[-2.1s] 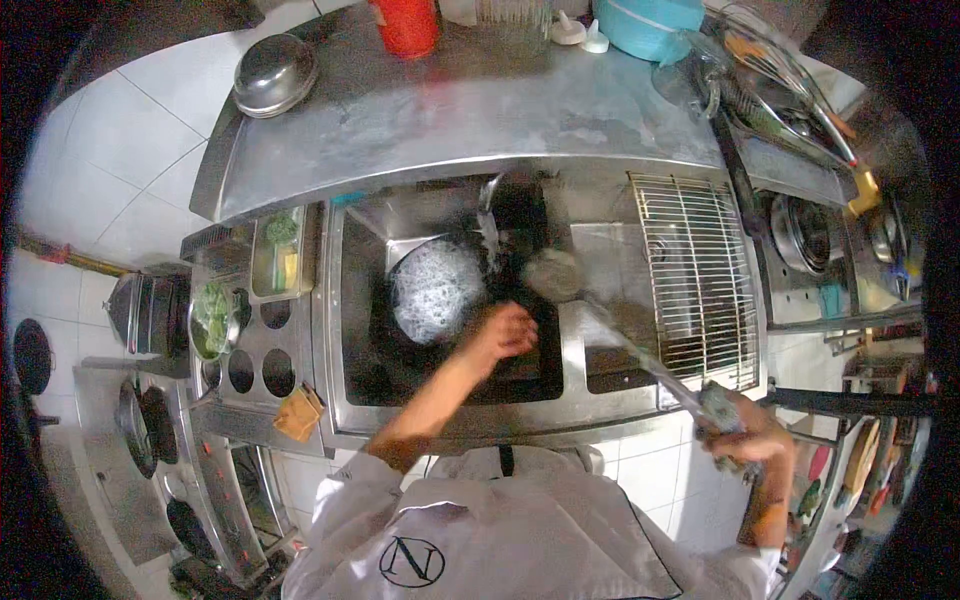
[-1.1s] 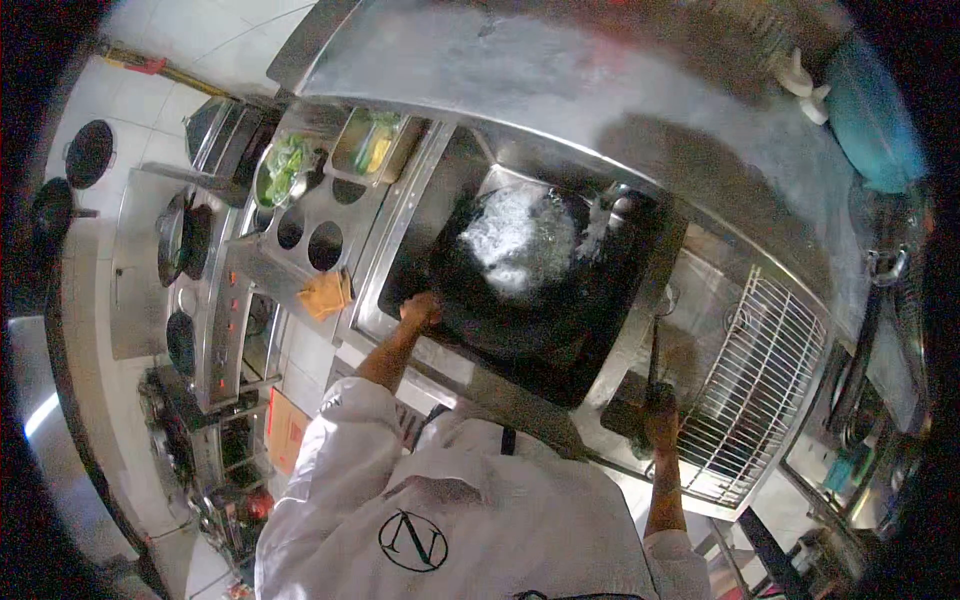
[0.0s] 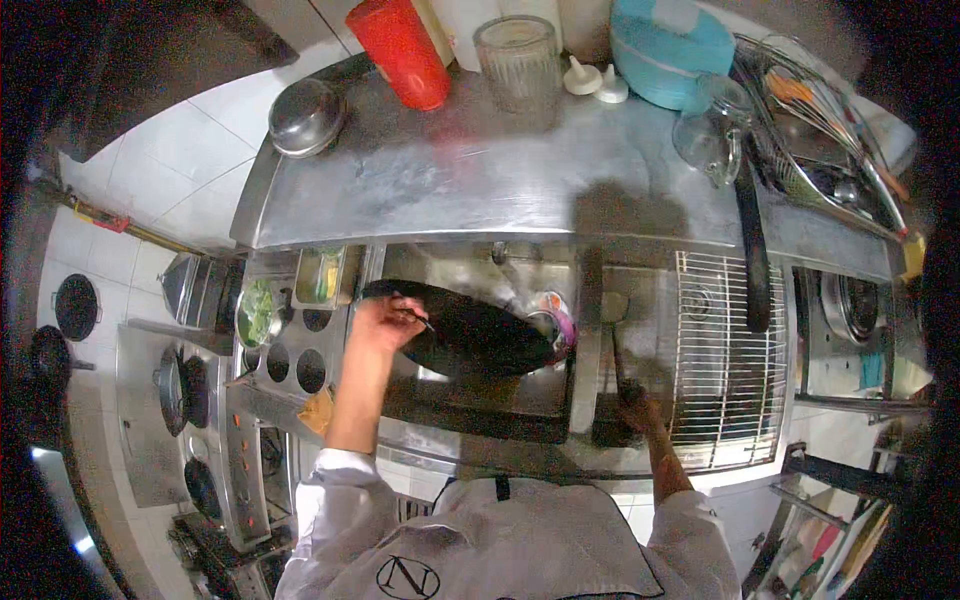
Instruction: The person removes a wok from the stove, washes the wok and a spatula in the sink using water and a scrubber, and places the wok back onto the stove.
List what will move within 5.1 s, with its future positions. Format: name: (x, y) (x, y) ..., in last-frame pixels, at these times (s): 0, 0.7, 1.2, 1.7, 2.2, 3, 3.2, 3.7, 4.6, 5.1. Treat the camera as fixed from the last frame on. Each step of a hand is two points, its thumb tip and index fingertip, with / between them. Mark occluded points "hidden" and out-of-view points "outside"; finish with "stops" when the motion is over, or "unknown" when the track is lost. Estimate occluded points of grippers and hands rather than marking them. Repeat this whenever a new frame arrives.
black wok: (462, 330) (409, 409) (357, 438) (323, 457) (327, 455) (338, 431) (337, 431) (329, 438) (327, 448) (325, 440)
gray mesh scrubber: (630, 394) (618, 409) (630, 406) (459, 419) (390, 441) (366, 491) (358, 403) (357, 415) (383, 381) (366, 444)
left hand: (391, 293)/(394, 295) (287, 372)/(294, 388) (268, 424)/(272, 440) (268, 459)/(280, 481) (269, 456)/(285, 475) (268, 450)/(285, 463) (278, 454)/(293, 471) (285, 462)/(298, 475) (291, 476)/(302, 489) (294, 464)/(305, 479)
right hand: (622, 395)/(622, 386) (611, 392)/(619, 392) (618, 395)/(623, 386) (432, 440)/(429, 426) (398, 441)/(398, 432) (375, 481)/(375, 474) (357, 414)/(354, 408) (348, 396)/(350, 394) (378, 389)/(386, 386) (375, 433)/(377, 425)

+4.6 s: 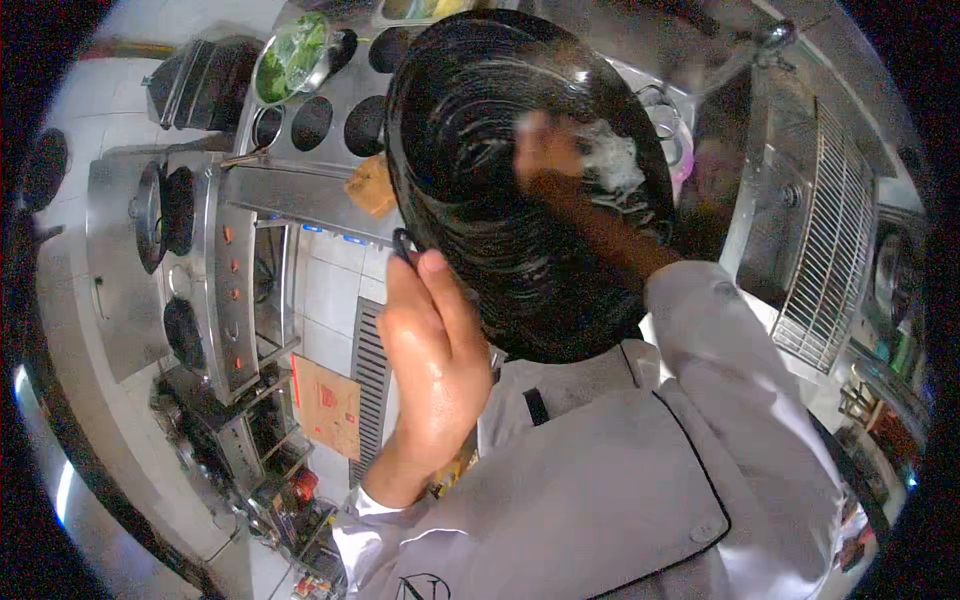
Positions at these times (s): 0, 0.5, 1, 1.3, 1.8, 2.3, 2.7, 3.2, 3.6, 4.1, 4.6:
black wok: (530, 187) (574, 156) (623, 113) (587, 113) (518, 122) (436, 195) (420, 229) (390, 256) (387, 265) (388, 267) (415, 249)
gray mesh scrubber: (533, 129) (494, 220) (471, 81) (596, 85) (510, 206) (371, 263) (417, 262) (374, 268) (391, 241) (385, 228) (401, 213)
left hand: (427, 254)/(438, 291) (487, 207)/(492, 254) (574, 195)/(553, 231) (516, 197)/(507, 229) (392, 168)/(420, 188) (390, 253)/(424, 251) (416, 282)/(443, 278) (422, 283)/(439, 273) (426, 285)/(433, 282) (419, 283)/(423, 279) (448, 272)/(454, 263)
right hand: (522, 138)/(530, 138) (517, 202)/(517, 190) (503, 70)/(510, 62) (587, 105)/(600, 91) (486, 151)/(466, 147) (317, 210)/(354, 245) (331, 252)/(379, 237) (365, 288)/(332, 198) (381, 254)/(362, 212) (383, 248)/(361, 208) (391, 237)/(386, 209)

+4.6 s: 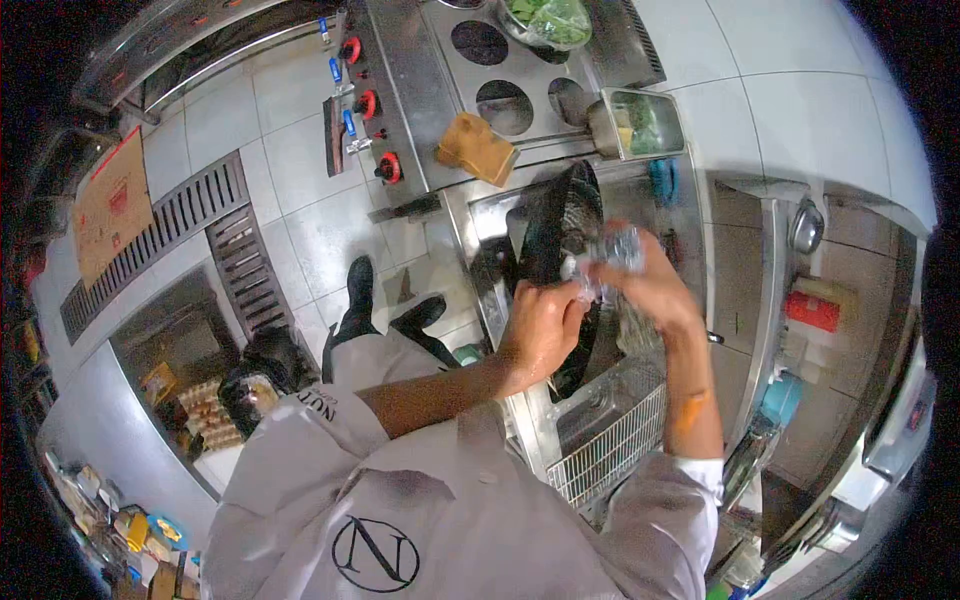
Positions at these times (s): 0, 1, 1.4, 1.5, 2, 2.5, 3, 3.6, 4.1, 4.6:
black wok: (564, 262) (574, 279) (581, 288) (595, 291) (630, 301) (634, 302) (637, 308) (620, 307) stops
gray mesh scrubber: (615, 258) (606, 270) (594, 258) (605, 277) (571, 349) (551, 341) (548, 340) (554, 341) stops
left hand: (577, 300)/(584, 299) (580, 299)/(581, 302) (587, 313)/(583, 313) (586, 289)/(587, 319) (577, 278)/(588, 294) (584, 290)/(587, 310) (586, 285)/(588, 297) (565, 279)/(568, 282) (566, 272)/(571, 272) (557, 259)/(559, 275)
right hand: (591, 254)/(593, 234) (582, 261)/(590, 244) (586, 230)/(595, 229) (616, 243)/(610, 245) (585, 325)/(580, 312) (547, 344)/(556, 315) (545, 345)/(558, 316) (549, 345)/(560, 316) (554, 336)/(566, 310) (552, 334)/(568, 311)

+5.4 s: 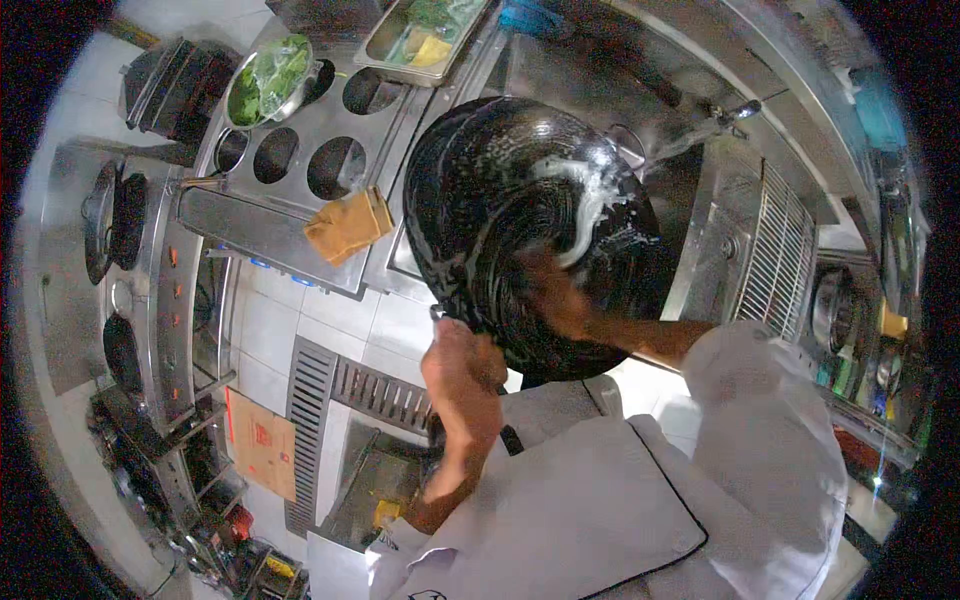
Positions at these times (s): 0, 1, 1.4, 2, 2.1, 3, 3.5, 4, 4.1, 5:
black wok: (533, 240) (595, 228) (674, 213) (667, 160) (666, 154) (664, 168) (625, 180) (624, 169) (628, 170) (639, 157)
gray mesh scrubber: (537, 267) (584, 64) hidden hidden hidden hidden hidden hidden hidden hidden
left hand: (439, 319)/(460, 354) (497, 274)/(515, 316) (635, 179)/(637, 228) (635, 77)/(631, 97) (637, 71)/(631, 95) (637, 79)/(640, 88) (609, 63)/(597, 70) (590, 61)/(590, 76) (595, 62)/(595, 77) (630, 67)/(616, 78)
right hand: (528, 266)/(518, 231) (594, 39)/(579, 48) (654, 84)/(628, 79) (693, 116)/(678, 105) (689, 113)/(674, 103) (680, 82)/(663, 78) (682, 92)/(654, 88) (679, 96)/(658, 93) stops

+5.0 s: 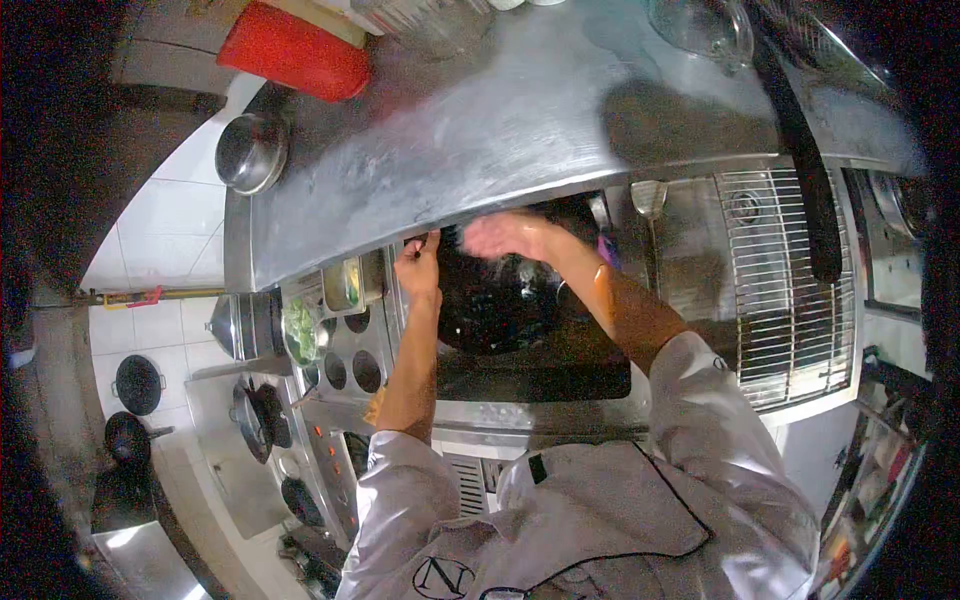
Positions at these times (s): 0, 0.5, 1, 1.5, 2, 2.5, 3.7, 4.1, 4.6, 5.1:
black wok: (495, 288) (506, 284) (502, 295) (491, 308) (476, 318) (472, 319) (468, 315) (484, 314) (469, 324) (468, 323)
metal spatula with wooden handle: (655, 252) (655, 252) (655, 252) (655, 252) (655, 252) (655, 252) (655, 252) (655, 252) (655, 252) (656, 289)
curved metal faucet spout: hidden hidden hidden hidden hidden hidden hidden (527, 217) (693, 194) (689, 192)
left hand: (433, 225)/(425, 253) (438, 218)/(427, 224) (437, 239)/(437, 256) (397, 254)/(400, 275) (370, 264)/(379, 287) (349, 272)/(365, 298) (361, 280)/(363, 294) (375, 287)/(382, 298) (343, 307)/(353, 325) (325, 323)/(343, 333)
right hand: (487, 206)/(478, 214) (463, 223)/(454, 225) (497, 210)/(494, 213) (479, 191)/(465, 194) (476, 200)/(467, 210) (532, 303)/(536, 289) (474, 209)/(466, 211) (504, 228)/(519, 223) (672, 237)/(672, 226) (654, 317)/(661, 304)

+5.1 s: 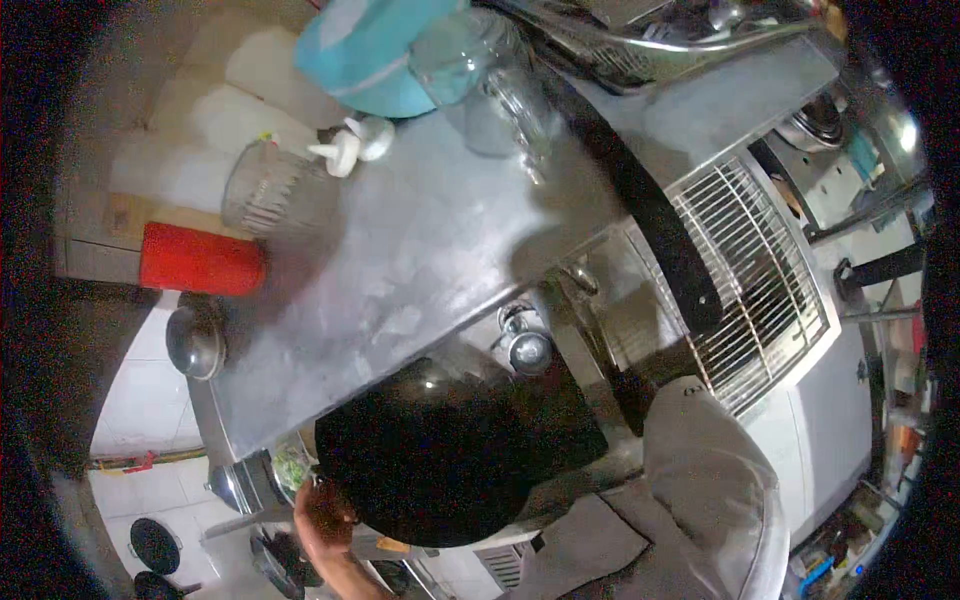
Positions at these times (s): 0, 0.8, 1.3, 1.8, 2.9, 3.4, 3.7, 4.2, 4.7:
black wok: (425, 447) (423, 480) (416, 497) (419, 494) (407, 497) (443, 494) (445, 485) (463, 463) (460, 397)
metal spatula with wooden handle: (603, 342) (579, 274) (597, 285) (591, 292) (467, 585) (347, 528) (348, 498) (358, 447) (393, 414)
curved metal faucet spout: (581, 276) (581, 276) (581, 276) (581, 276) (581, 276) (581, 276) (581, 276) (514, 288) (408, 322)
left hand: (301, 478)/(319, 483) (312, 500)/(325, 508) (303, 505)/(320, 517) (308, 504)/(326, 505) (334, 497)/(338, 488) (378, 491)/(354, 465) (339, 465)/(345, 460) (339, 424)/(346, 430) (381, 391)/(380, 393)
right hand: (611, 367)/(614, 353) (574, 277)/(592, 249) (574, 282)/(583, 274) (569, 298)/(577, 293) (462, 597)/(453, 589) (326, 549)/(300, 524) (376, 538)/(361, 519) (514, 326)/(520, 299) (395, 353)/(398, 355)

